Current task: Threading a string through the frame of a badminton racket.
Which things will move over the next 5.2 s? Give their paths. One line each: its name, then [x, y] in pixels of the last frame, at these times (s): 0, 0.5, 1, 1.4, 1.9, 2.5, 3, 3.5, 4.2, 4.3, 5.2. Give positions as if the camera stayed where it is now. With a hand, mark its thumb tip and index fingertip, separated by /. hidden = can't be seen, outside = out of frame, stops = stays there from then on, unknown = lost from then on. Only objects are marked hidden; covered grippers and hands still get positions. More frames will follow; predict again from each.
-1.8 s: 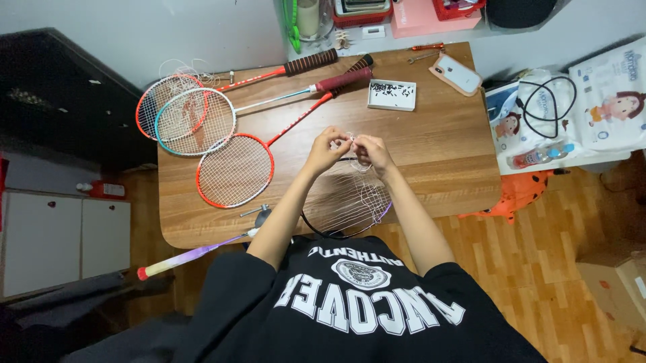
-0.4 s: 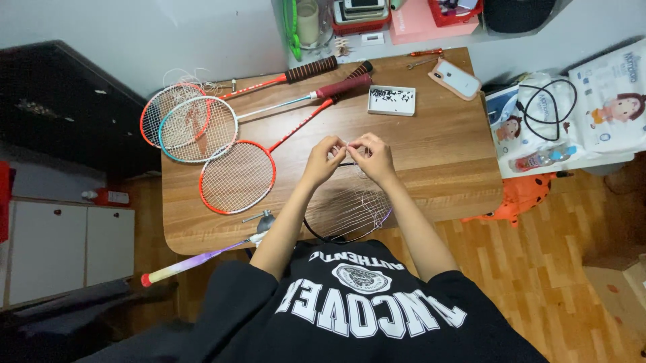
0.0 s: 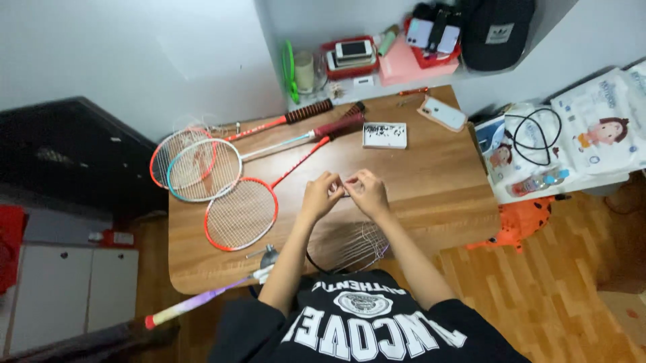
white racket string: [344, 185] [346, 189] [346, 195] [346, 200] [342, 200] [342, 207] [347, 209] [347, 206] stops
left hand: [343, 188]/[339, 189] [342, 195]/[339, 194] [341, 190]/[339, 187] [339, 206]/[337, 205] [334, 207]/[332, 207] [333, 211]/[332, 214] [349, 212]/[333, 219] [341, 209]/[342, 213] [338, 212]/[339, 215] [339, 214]/[341, 218] [339, 213]/[337, 210]
right hand: [346, 185]/[347, 182] [348, 192]/[353, 186] [351, 206]/[353, 204] [342, 203]/[344, 196] [343, 208]/[341, 205] [337, 220]/[338, 214] [336, 221]/[341, 217] [344, 212]/[343, 215] [336, 215]/[343, 216] [337, 217]/[343, 216] [344, 214]/[344, 213]

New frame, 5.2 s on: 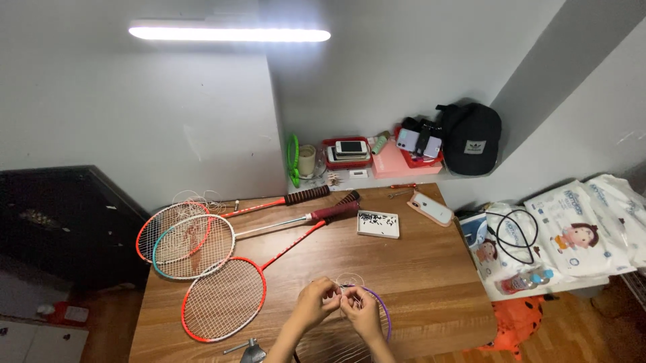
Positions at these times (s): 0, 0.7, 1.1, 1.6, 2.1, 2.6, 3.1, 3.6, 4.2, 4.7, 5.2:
white racket string: [346, 288] [345, 285] [351, 280] [352, 280] [355, 283] [349, 281] [378, 283] [369, 309] [360, 323] [358, 314] outside
left hand: [338, 299]/[336, 295] [343, 291]/[340, 289] [349, 288]/[346, 285] [350, 286]/[346, 287] [352, 275]/[353, 277] [338, 264]/[335, 264] [370, 285]/[371, 257] [269, 219]/[274, 215] [314, 254]/[308, 249] [342, 276]/[341, 269] [343, 281]/[340, 276]
right hand: [342, 300]/[342, 299] [347, 291]/[346, 288] [351, 286]/[353, 283] [351, 285]/[352, 282] [360, 270]/[356, 266] [355, 271]/[349, 275] [389, 263]/[383, 274] [543, 294]/[536, 295] outside outside/[372, 358] outside

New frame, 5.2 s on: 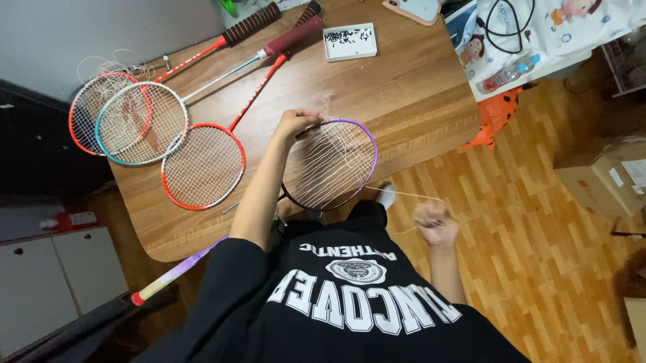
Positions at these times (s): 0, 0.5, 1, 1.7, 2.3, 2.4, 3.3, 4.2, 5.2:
white racket string: [394, 193] [416, 211] [382, 183] [384, 196] [373, 197] [361, 199] [390, 203] [377, 205] [403, 207]
left hand: [321, 119]/[317, 114] [309, 120]/[311, 117] [309, 111]/[306, 111] [303, 106]/[304, 109] [309, 105]/[308, 109] [306, 102]/[307, 107] [305, 98]/[304, 103] [320, 115]/[316, 110] [420, 228]/[419, 235]
right hand: [443, 204]/[442, 210] [568, 300]/[564, 289] [481, 212]/[489, 200] [397, 187]/[398, 185] [362, 178]/[370, 154] [347, 177]/[356, 181] [387, 193]/[387, 197] [368, 185]/[363, 190] [392, 182]/[389, 187]

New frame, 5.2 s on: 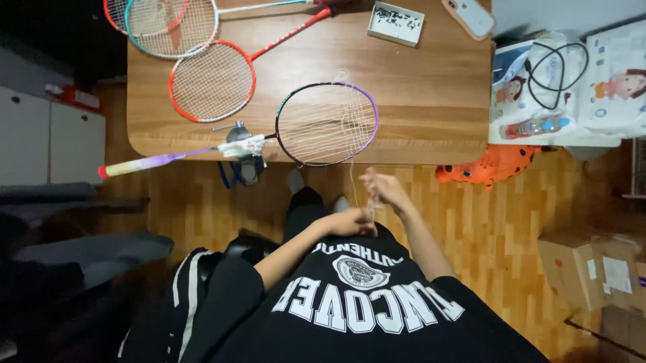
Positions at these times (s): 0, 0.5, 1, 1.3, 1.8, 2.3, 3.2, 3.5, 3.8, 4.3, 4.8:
white racket string: [367, 202] [367, 232] [357, 222] [370, 226] [361, 232] [333, 224] [383, 210] [388, 213] [420, 195] [423, 203] [360, 193]
left hand: [374, 226]/[370, 233] [341, 192]/[338, 190] [322, 191]/[328, 190] [275, 192]/[278, 189] [221, 192]/[221, 191] [251, 220]/[249, 203] [302, 206]/[304, 182] [262, 195]/[266, 199] [384, 211]/[387, 189] [356, 208]/[359, 203] [362, 225]/[362, 208]
right hand: [367, 174]/[364, 178] [363, 232]/[369, 238] [482, 209]/[453, 210] [509, 225]/[492, 229] [550, 231]/[538, 241] [578, 208]/[575, 194] [446, 204]/[455, 208] [440, 210]/[452, 211] [431, 209]/[429, 211] [544, 205]/[508, 209] [375, 175]/[375, 160]

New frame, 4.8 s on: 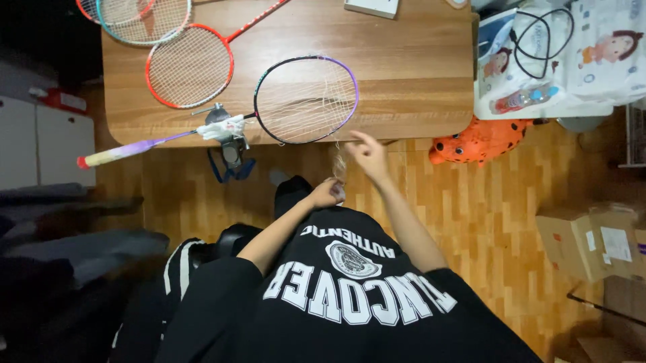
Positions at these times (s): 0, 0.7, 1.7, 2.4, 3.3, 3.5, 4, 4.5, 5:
white racket string: [339, 167] [327, 189] [327, 163] [332, 167] [319, 139] [321, 139] [326, 134] stops
left hand: [344, 201]/[344, 185] [338, 137]/[347, 136] [337, 198]/[340, 200] [335, 146]/[342, 146] [290, 47]/[289, 57] [312, 47]/[304, 55] outside [309, 52]/[305, 58] [303, 51]/[301, 46]
right hand: [350, 146]/[349, 130] [345, 217]/[348, 213] [328, 164]/[329, 168] [331, 184]/[335, 188] [324, 133]/[325, 133] [325, 132]/[327, 133] [327, 137]/[330, 142] [324, 147]/[326, 147] [325, 146]/[325, 146]

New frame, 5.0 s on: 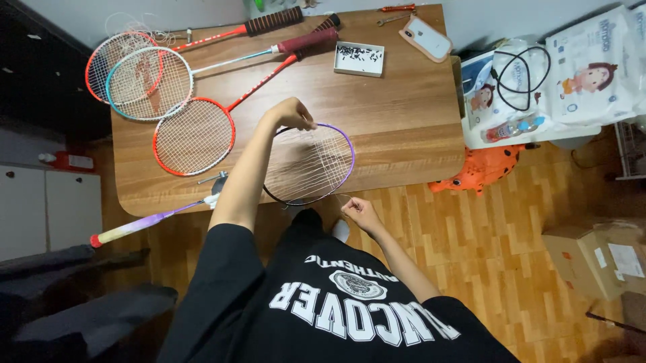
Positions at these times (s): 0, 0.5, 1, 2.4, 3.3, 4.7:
white racket string: [341, 200] [334, 198] [331, 193] [332, 202] [298, 148] [286, 124]
left hand: [313, 128]/[310, 124] [302, 120]/[303, 114] [291, 121]/[295, 117] [285, 117]/[292, 114] [286, 122]/[290, 122] [288, 112]/[294, 114]
right hand: [342, 210]/[342, 210] [338, 209]/[340, 210] [333, 205]/[334, 206] [339, 214]/[340, 213] [297, 131]/[297, 126] [290, 119]/[291, 117]

